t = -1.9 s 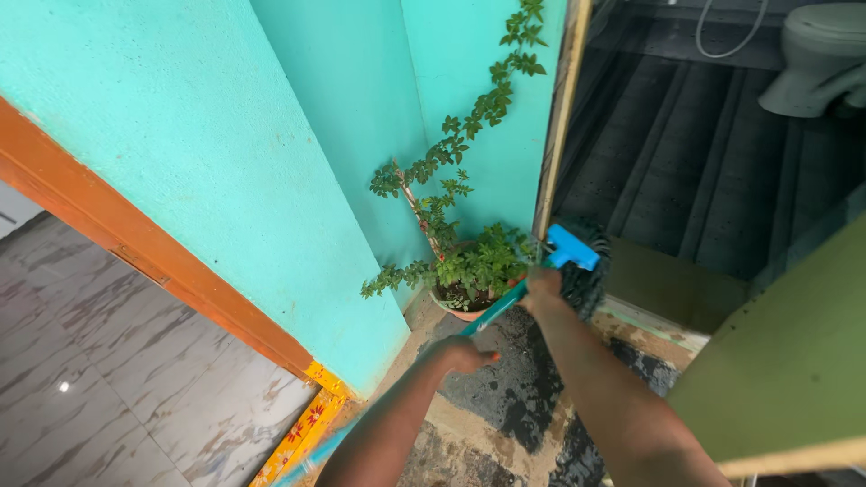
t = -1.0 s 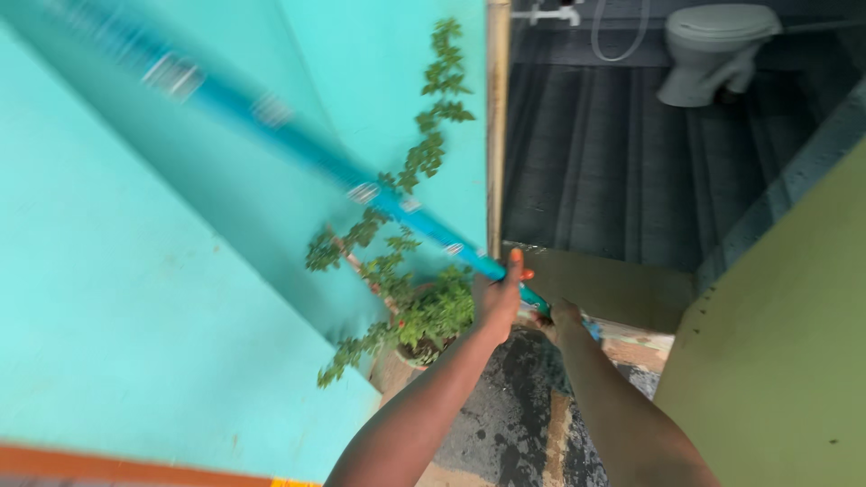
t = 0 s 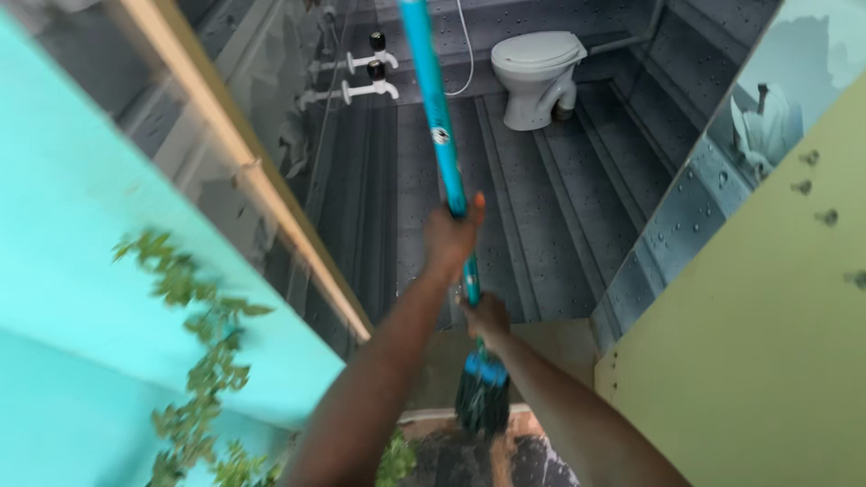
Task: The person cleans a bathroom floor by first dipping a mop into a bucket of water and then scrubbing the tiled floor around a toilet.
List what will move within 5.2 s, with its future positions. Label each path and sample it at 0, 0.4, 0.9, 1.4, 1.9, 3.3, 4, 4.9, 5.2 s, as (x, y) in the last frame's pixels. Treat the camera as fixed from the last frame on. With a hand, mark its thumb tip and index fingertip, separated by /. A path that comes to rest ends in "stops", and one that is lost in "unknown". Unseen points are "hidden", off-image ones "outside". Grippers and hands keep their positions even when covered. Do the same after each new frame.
teal-handled mop with black strings: (468, 264) (471, 95) (532, 97) (549, 62) (560, 43) outside outside outside outside
left hand: (485, 197)/(475, 222) outside/(457, 22) (543, 81)/(541, 93) (560, 35)/(552, 50) (572, 0)/(568, 11) outside outside outside outside
right hand: (457, 300)/(469, 317) (478, 144)/(492, 143) (523, 126)/(535, 125) (538, 94)/(542, 99) (551, 74)/(552, 83) outside outside (593, 30)/(597, 38) (596, 23)/(598, 28)

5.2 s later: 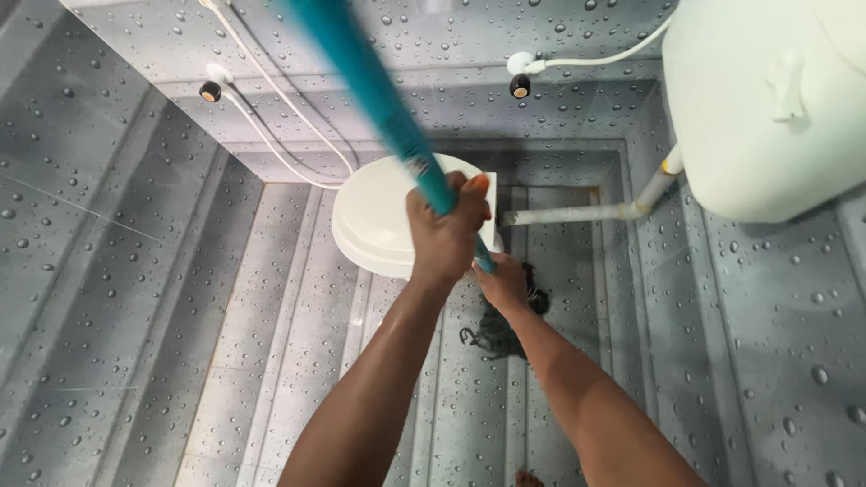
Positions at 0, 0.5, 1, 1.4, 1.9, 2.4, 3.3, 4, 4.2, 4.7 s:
teal-handled mop with black strings: (476, 246) (483, 262) (498, 249) (516, 240) (568, 154) (569, 22) outside (479, 11) (410, 22) (214, 39)
left hand: (480, 181)/(473, 215) (451, 251)/(463, 276) (471, 209)/(476, 241) (521, 174)/(509, 187) (487, 186)/(490, 151) (575, 63)/(559, 54) outside outside outside outside
right hand: (474, 263)/(480, 269) (504, 239)/(509, 248) (519, 257)/(526, 266) (526, 283)/(547, 302) (584, 13)/(593, 72) outside (538, 37)/(546, 47) (481, 55)/(490, 76) (426, 63)/(439, 83) (253, 83)/(271, 95)

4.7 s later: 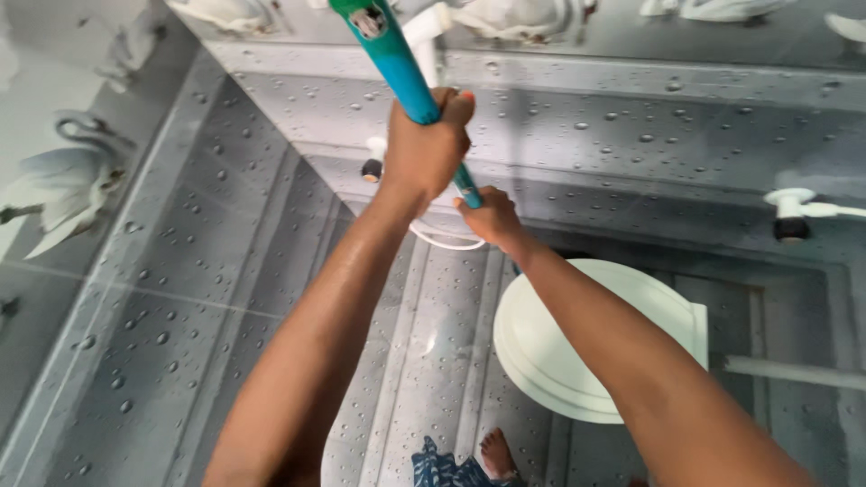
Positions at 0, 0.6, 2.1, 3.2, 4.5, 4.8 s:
teal-handled mop with black strings: (465, 185) (440, 207) (817, 239) (297, 270) (366, 444) (188, 404)
left hand: (473, 94)/(458, 136) (465, 70)/(451, 130) outside (285, 210)/(262, 236) outside outside
right hand: (458, 200)/(473, 213) (416, 232)/(434, 245) (750, 233)/(756, 258) (307, 266)/(316, 271) (396, 409)/(419, 402) (281, 385)/(284, 350)

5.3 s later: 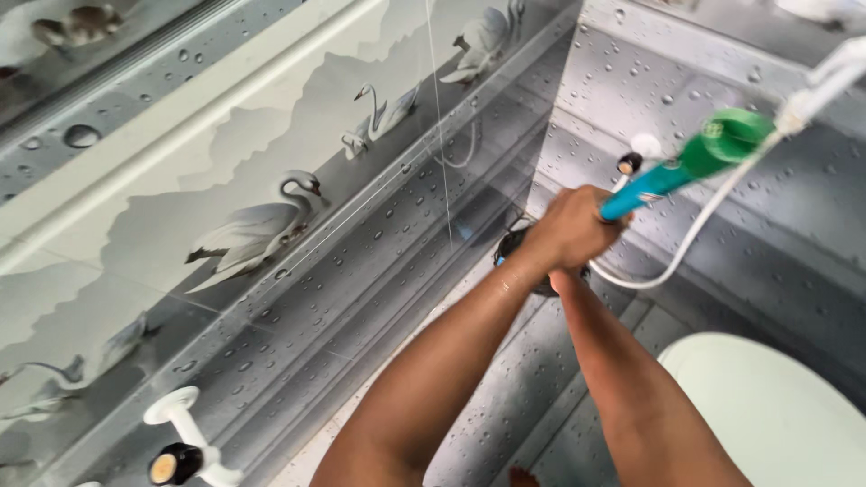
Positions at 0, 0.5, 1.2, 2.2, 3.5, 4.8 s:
teal-handled mop with black strings: (602, 216) (602, 158) (605, 217) (496, 311) outside outside
left hand: (625, 213)/(612, 216) (655, 131)/(648, 140) (590, 244)/(581, 232) (520, 263)/(512, 276) outside outside
right hand: (521, 245)/(536, 227) (543, 201)/(558, 189) (495, 272)/(500, 257) (479, 310)/(493, 332) (406, 457)/(412, 485) outside

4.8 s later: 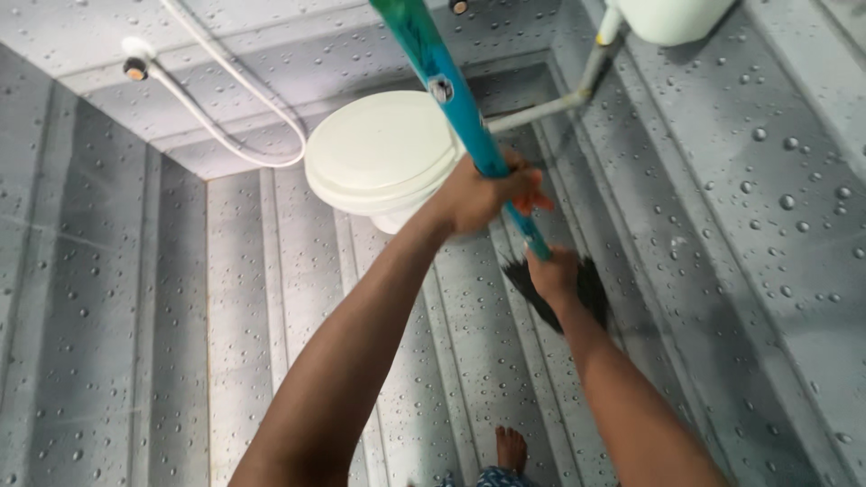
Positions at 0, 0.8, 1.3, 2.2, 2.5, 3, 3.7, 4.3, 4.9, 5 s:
teal-handled mop with black strings: (524, 226) (484, 153) (524, 142) (572, 344) (492, 301) (412, 341) outside outside outside outside
left hand: (533, 176)/(521, 199) (483, 154)/(488, 158) (540, 116)/(543, 129) (590, 309)/(579, 326) (486, 279)/(475, 305) (411, 347)/(400, 374) outside outside outside outside
right hand: (523, 245)/(537, 263) (478, 143)/(489, 153) (516, 149)/(528, 159) (577, 350)/(574, 369) (502, 300)/(500, 313) (412, 324)/(418, 335) outside outside outside outside

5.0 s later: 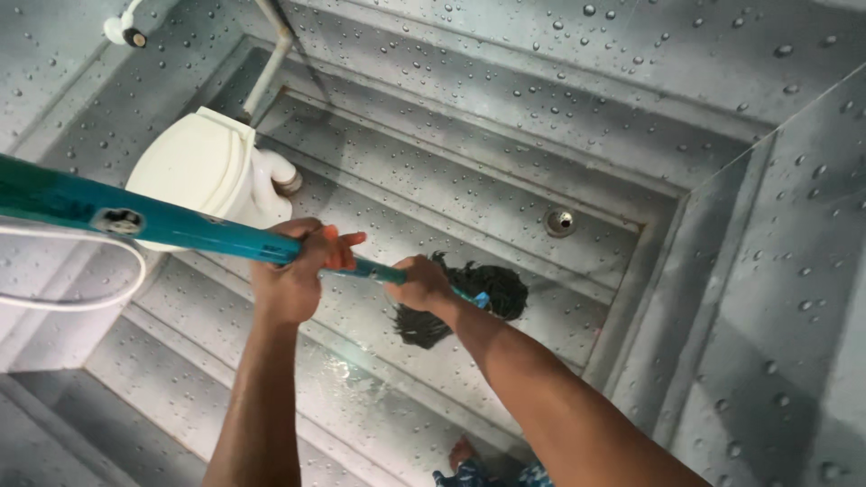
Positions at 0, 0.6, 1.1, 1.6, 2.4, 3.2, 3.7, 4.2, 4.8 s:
teal-handled mop with black strings: (371, 271) (539, 288) (424, 382) (298, 461) outside outside outside outside outside
left hand: (328, 234)/(332, 254) (519, 291)/(531, 303) (378, 405)/(391, 430) outside outside outside outside outside outside
right hand: (387, 281)/(398, 288) (540, 276)/(548, 283) (443, 359)/(447, 366) (294, 479)/(294, 442) outside (468, 482)/(477, 479) (471, 470)/(484, 467) (475, 479)/(497, 483) outside

